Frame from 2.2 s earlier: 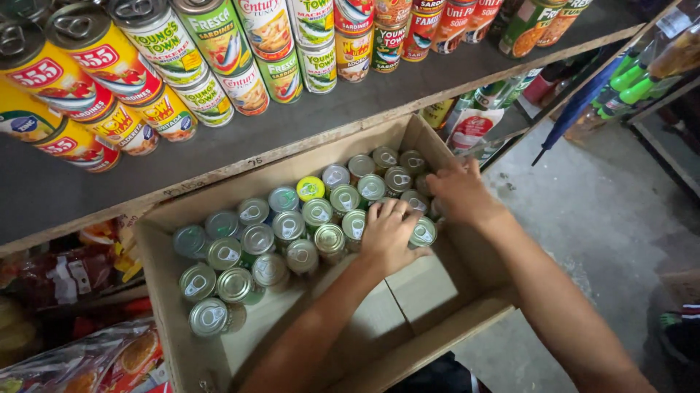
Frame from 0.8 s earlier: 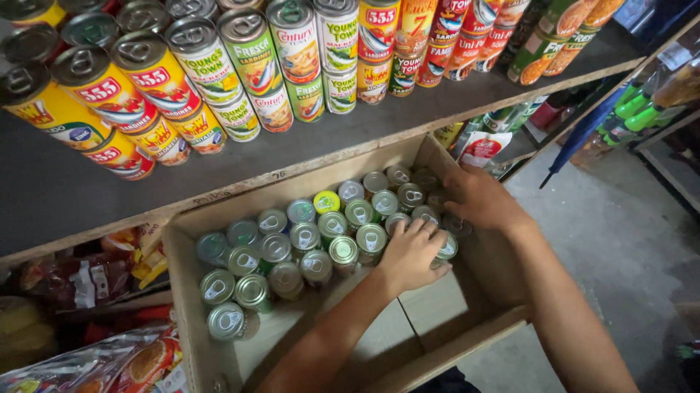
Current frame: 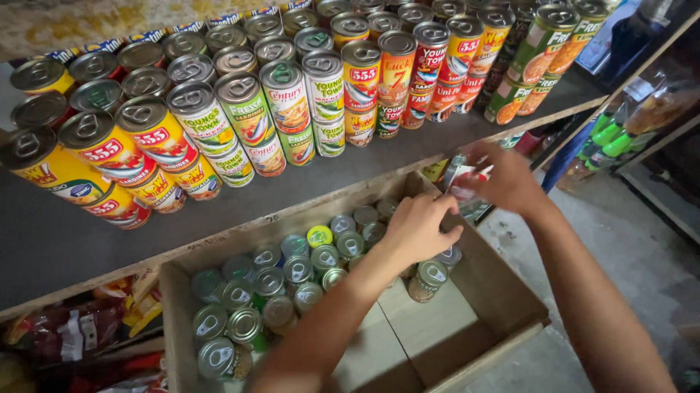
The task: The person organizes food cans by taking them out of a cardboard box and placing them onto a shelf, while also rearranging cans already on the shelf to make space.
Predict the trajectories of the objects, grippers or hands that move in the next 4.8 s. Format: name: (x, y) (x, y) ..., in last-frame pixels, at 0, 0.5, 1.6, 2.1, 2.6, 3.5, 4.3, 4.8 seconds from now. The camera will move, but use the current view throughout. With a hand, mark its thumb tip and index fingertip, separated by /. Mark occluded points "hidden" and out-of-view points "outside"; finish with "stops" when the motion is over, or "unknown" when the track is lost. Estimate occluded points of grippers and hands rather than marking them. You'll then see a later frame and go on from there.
green Fresca tuna can: (542, 44) (543, 47) (473, 153) (359, 277) outside outside outside outside
green Fresca tuna can: (509, 99) (505, 103) (427, 206) (284, 347) outside outside hidden hidden
left hand: (461, 231)/(451, 213) (480, 223)/(471, 206) (436, 236)/(402, 168) (300, 386)/(266, 321) outside outside outside outside
right hand: (456, 191)/(462, 168) (504, 83)/(554, 62) (432, 192)/(448, 164) (343, 324)/(343, 275) outside outside outside outside

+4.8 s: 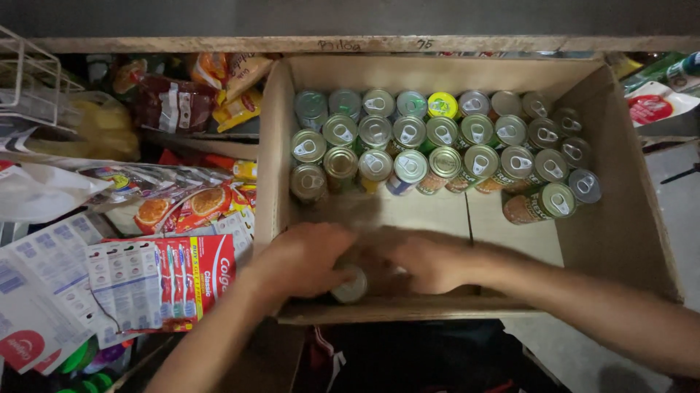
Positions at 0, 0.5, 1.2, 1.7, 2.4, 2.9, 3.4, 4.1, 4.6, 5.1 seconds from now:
green Fresca tuna can: (349, 284) (330, 295) stops
yellow can with blue logo: hidden hidden outside outside (409, 183) (421, 212) (401, 266) (422, 288) (421, 282) (421, 282)
yellow and red 555 sardines can: outside outside outside (292, 45) (388, 205) (379, 250) (389, 278) (388, 293) (380, 284) (380, 284)
left hand: (350, 276)/(343, 250) (295, 76)/(264, 27) outside outside (389, 231)/(389, 141) (372, 270)/(383, 242) (389, 295)/(390, 269) (378, 314)/(397, 287) (394, 268)/(403, 234) (314, 19)/outside
right hand: (386, 285)/(361, 255) (382, 185)/(359, 140) outside (185, 10)/outside (419, 202)/(410, 115) (438, 230)/(418, 193) (422, 283)/(379, 238) (439, 301)/(411, 269) (414, 265)/(415, 234) (379, 135)/(356, 82)

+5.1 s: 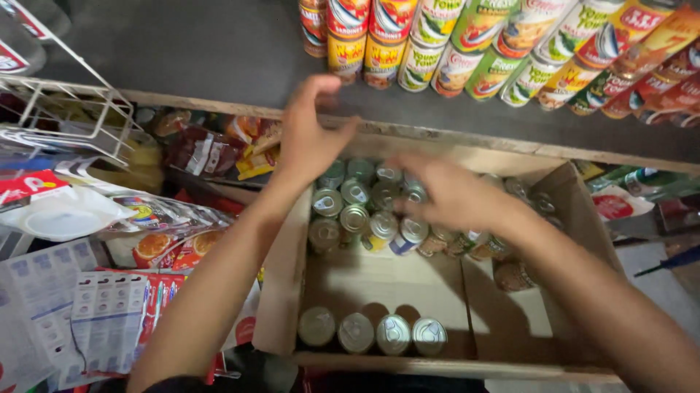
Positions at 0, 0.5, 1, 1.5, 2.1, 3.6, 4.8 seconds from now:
yellow and red 555 sardines can: (348, 15) outside (352, 19) (510, 117) (585, 255) (500, 344) (528, 348)
yellow can with red lettering: (346, 57) (344, 46) (337, 68) (405, 136) (503, 260) (469, 344) (485, 345)
yellow and red 555 sardines can: (392, 19) (392, 19) (392, 19) (392, 19) hidden hidden outside
yellow can with red lettering: (383, 61) (383, 61) (383, 61) (383, 61) (383, 61) hidden (389, 47)
left hand: (357, 118)/(338, 83) (369, 46)/(332, 18) (371, 71)/(339, 43) (440, 156)/(419, 108) (495, 288)/(512, 232) (455, 368)/(479, 333) (410, 44)/(360, 7)
right hand: (399, 209)/(385, 166) (365, 36)/outside (364, 74)/(365, 26) (463, 138)/(523, 105) (574, 268)/(586, 220) (512, 369)/(477, 337) (407, 42)/outside

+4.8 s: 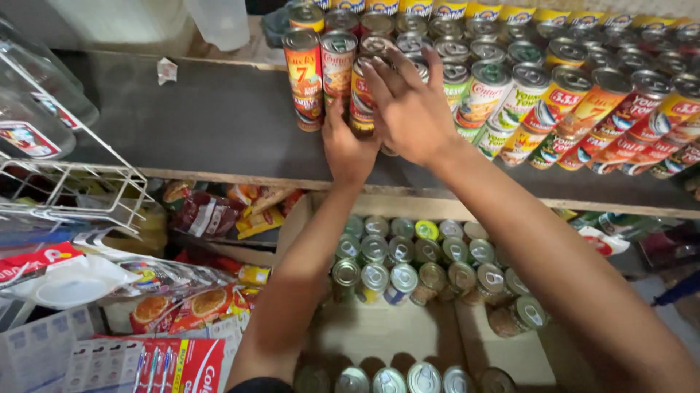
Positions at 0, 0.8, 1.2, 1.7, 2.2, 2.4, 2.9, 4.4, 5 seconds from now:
yellow and red 555 sardines can: (366, 85) (377, 142) (496, 221) (607, 337) (572, 371) (576, 379) (576, 374) hidden hidden
yellow can with red lettering: (364, 127) (358, 162) (441, 233) (540, 349) outside outside (547, 392) hidden hidden
white Young's Town mackerel can: (408, 91) (408, 91) (408, 91) hidden hidden hidden hidden (410, 99) (428, 171)
white Young's Town mackerel can: (395, 141) (395, 141) (395, 141) hidden hidden hidden hidden (395, 128) (389, 169)
left hand: (383, 121)/(340, 96) (384, 160)/(357, 137) (469, 245)/(447, 195) (543, 378)/(547, 328) outside/(560, 386) outside/(558, 390) outside/(556, 385) (414, 130)/(390, 111) (405, 188)/(380, 148)
right hand: (378, 122)/(366, 65) (381, 170)/(394, 146) (500, 233)/(530, 190) (623, 363)/(624, 316) outside/(558, 375) outside/(556, 379) outside/(541, 370) (415, 133)/(419, 97) (426, 189)/(455, 161)

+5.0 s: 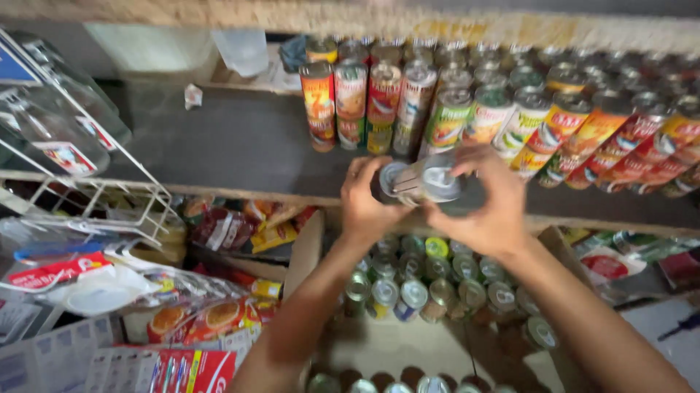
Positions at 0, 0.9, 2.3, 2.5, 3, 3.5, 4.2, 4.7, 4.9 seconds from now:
white Young's Town mackerel can: (427, 181) (381, 343) (358, 364) stops
white Young's Town mackerel can: (393, 180) (345, 345) (322, 356) (322, 356) hidden hidden hidden hidden hidden
light green Fresh sardines can: (448, 120) (448, 120) (448, 120) (448, 120) (439, 118) (441, 163) (448, 294) (427, 328) (412, 353)
white Century tuna can: (432, 155) (432, 155) (432, 155) (432, 155) (426, 147) (416, 167) (418, 311) (396, 360) (388, 377)
left hand: (410, 199)/(385, 160) (343, 372)/(358, 331) (413, 223)/(411, 199) (432, 169)/(415, 137) (441, 150)/(419, 119) (435, 179)/(415, 120) (415, 346)/(434, 285) (392, 367)/(401, 345) (391, 379)/(397, 357)
right hand: (428, 200)/(455, 172) (389, 368)/(365, 321) (419, 237)/(422, 197) (442, 164)/(452, 117) (442, 147)/(448, 102) (435, 183)/(459, 173) (470, 308)/(455, 272) (429, 358)/(416, 318) (416, 381)/(409, 340)

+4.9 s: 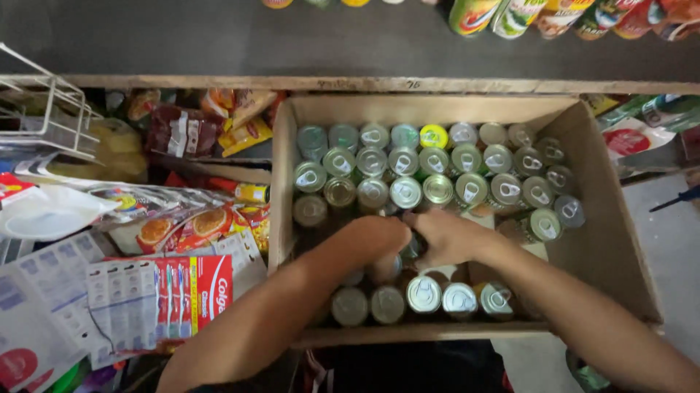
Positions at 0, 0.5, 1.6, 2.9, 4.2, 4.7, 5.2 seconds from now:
light green Fresh sardines can: (412, 246) (421, 262) (428, 258) stops
white Century tuna can: hidden hidden outside (562, 169) (491, 255) (502, 256) (502, 256)
light green Fresh sardines can: (472, 16) (472, 16) outside (494, 186) (457, 258) (465, 254) (465, 254)
left hand: (389, 268)/(394, 247) (387, 263)/(396, 247) outside (484, 214)/(487, 156) (443, 275)/(462, 242) (487, 182)/(490, 159) outside
right hand: (416, 270)/(408, 231) (429, 274)/(413, 250) outside (568, 171)/(590, 135) (495, 274)/(467, 242) (524, 188)/(511, 143) outside

